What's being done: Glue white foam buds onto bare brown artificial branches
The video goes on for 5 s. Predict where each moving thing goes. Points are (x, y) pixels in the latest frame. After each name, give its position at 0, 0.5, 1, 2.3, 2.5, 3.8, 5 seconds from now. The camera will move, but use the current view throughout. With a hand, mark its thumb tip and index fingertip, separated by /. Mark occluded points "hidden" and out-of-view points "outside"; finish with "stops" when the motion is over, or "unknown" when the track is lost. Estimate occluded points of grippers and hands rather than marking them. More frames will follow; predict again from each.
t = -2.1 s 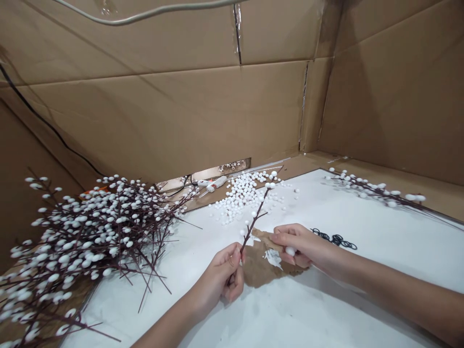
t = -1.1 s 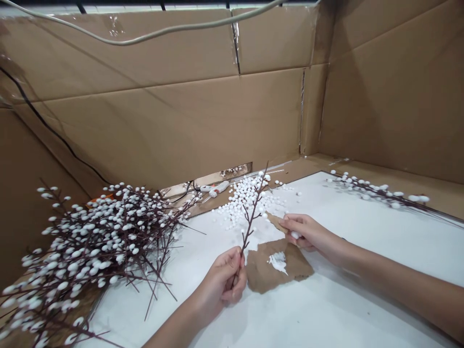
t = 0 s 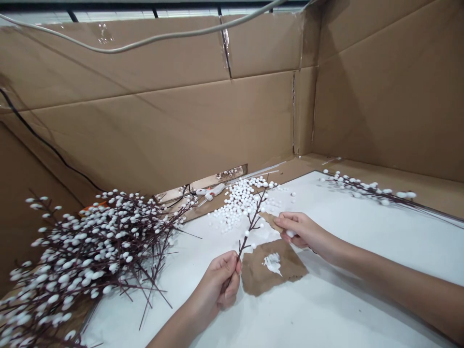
brown branch with white buds: (254, 218) (251, 217) (252, 217) (263, 222) (262, 223) (266, 221) (261, 220)
cardboard glue applicator strip: (270, 220) (269, 220) (278, 207) (285, 202) (284, 202) (290, 185) (285, 204)
left hand: (237, 252)/(236, 273) (237, 251)/(236, 272) (236, 252)/(236, 273) (242, 254)/(240, 278) (243, 255)/(240, 278) (244, 255)/(244, 278) (241, 255)/(243, 275)
right hand: (271, 219)/(285, 231) (271, 220)/(285, 230) (279, 206)/(291, 217) (281, 202)/(291, 213) (282, 202)/(292, 212) (294, 186)/(301, 198) (283, 202)/(293, 213)

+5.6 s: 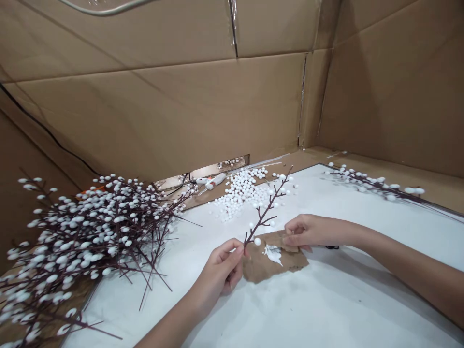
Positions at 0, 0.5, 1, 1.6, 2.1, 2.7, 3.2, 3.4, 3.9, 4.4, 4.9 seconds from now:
brown branch with white buds: (265, 213) (292, 228) (304, 239) (298, 233) (299, 242) (299, 241) (298, 238) (298, 239) (297, 234) stops
white foam bud: hidden hidden (256, 233) (253, 238) (252, 242) (252, 248) (253, 252) stops
left hand: (243, 244)/(246, 260) (251, 255)/(255, 277) (254, 267)/(265, 271) (254, 264)/(266, 283) (254, 266)/(259, 290) (256, 272)/(247, 292) (257, 266)/(255, 288) (257, 267)/(255, 287) (256, 263)/(262, 283) (256, 266)/(262, 286) (257, 262)/(267, 284)
right hand: (283, 243)/(300, 249) (286, 216)/(289, 224) (256, 224)/(256, 235) (257, 230)/(254, 237) unknown

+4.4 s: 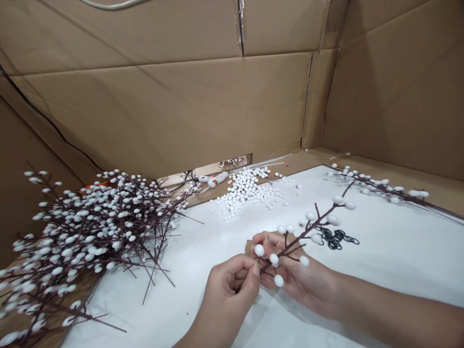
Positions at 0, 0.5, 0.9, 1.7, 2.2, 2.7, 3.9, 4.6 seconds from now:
brown branch with white buds: (303, 234) (300, 234) (299, 234) (297, 231) (294, 229) (283, 220) (237, 228) (283, 253)
white foam bud: (260, 250) (259, 250) (260, 251) (259, 253) (258, 254) (258, 240) hidden hidden
white foam bud: hidden hidden hidden hidden hidden hidden (273, 236) (267, 223)
left hand: (261, 264)/(267, 284) (262, 260)/(271, 282) (262, 260)/(270, 281) (258, 259)/(270, 274) (259, 256)/(269, 274) (249, 250)/(245, 243) (235, 226)/(229, 226) (269, 259)/(267, 259)
right hand: (263, 245)/(257, 244) (262, 251)/(257, 246) (263, 250)/(260, 239) (258, 257)/(266, 250) (257, 249)/(263, 252) (262, 234)/(267, 234) (267, 229)/(269, 232) (274, 217)/(265, 221)

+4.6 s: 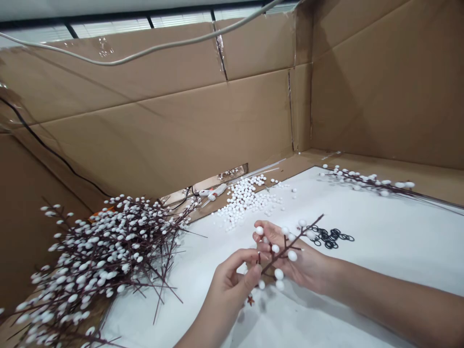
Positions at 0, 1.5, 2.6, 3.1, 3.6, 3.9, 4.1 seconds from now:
brown branch with white buds: (277, 256) (272, 264) (269, 265) (269, 266) (263, 255) (257, 253) (255, 254)
white foam bud: (260, 230) (255, 246) (258, 252) (257, 253) (257, 240) stops
left hand: (264, 263)/(264, 264) (262, 257)/(259, 274) (259, 258)/(260, 273) (260, 259)/(260, 275) (248, 248)/(264, 257) (227, 241)/(239, 244) (222, 240)/(228, 238)
right hand: (264, 223)/(259, 228) (263, 256)/(252, 245) (254, 256)/(254, 251) (252, 258)/(253, 252) (257, 245)/(253, 241) (260, 239)/(258, 239) (260, 240)/(258, 241)

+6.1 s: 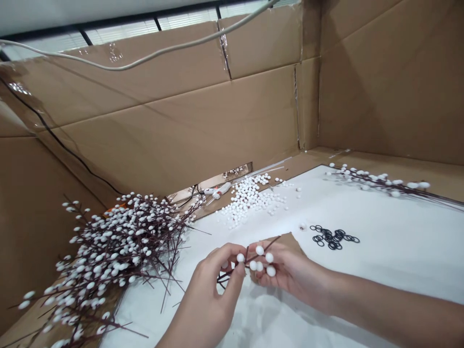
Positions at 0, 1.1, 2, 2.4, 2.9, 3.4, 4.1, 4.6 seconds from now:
brown branch with white buds: (231, 272) (239, 277) (237, 280) (236, 279) (235, 281) (235, 280) (234, 280) (231, 280)
left hand: (248, 263)/(254, 261) (254, 265)/(259, 280) (254, 265)/(257, 282) (254, 267)/(255, 284) (254, 266)/(254, 285) (254, 267)/(256, 284) (254, 265)/(258, 285) (252, 259)/(256, 276)
right hand: (259, 260)/(252, 252) (257, 239)/(250, 237) (259, 242)/(256, 251) (260, 244)/(259, 255) (258, 252)/(259, 260) (253, 259)/(260, 261) (253, 261)/(261, 260) (251, 258)/(255, 257)

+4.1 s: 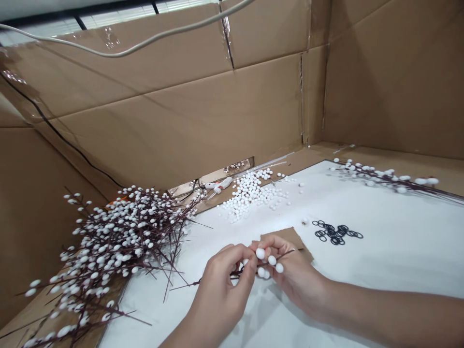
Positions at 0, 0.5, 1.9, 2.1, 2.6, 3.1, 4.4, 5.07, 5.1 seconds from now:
brown branch with white buds: (236, 274) (234, 273) (217, 296) (227, 299) (245, 300) (247, 303) (254, 309) stops
white foam bud: hidden hidden (265, 239) (262, 230) (259, 234) (258, 238) (260, 250) (257, 249) (256, 248)
left hand: (257, 259)/(260, 278) (255, 253)/(258, 270) (231, 224)/(233, 238) (246, 238)/(247, 254) (258, 250)/(262, 276) (261, 249)/(264, 278) (259, 259)/(269, 285) (258, 256)/(268, 282) (258, 255)/(267, 280)
right hand: (256, 255)/(263, 254) (254, 252)/(257, 251) (262, 232)/(258, 232) (261, 227)/(260, 224) (260, 231)/(256, 231) (259, 235)/(258, 235) (257, 245)/(268, 254) (256, 244)/(263, 251) (256, 243)/(261, 250)

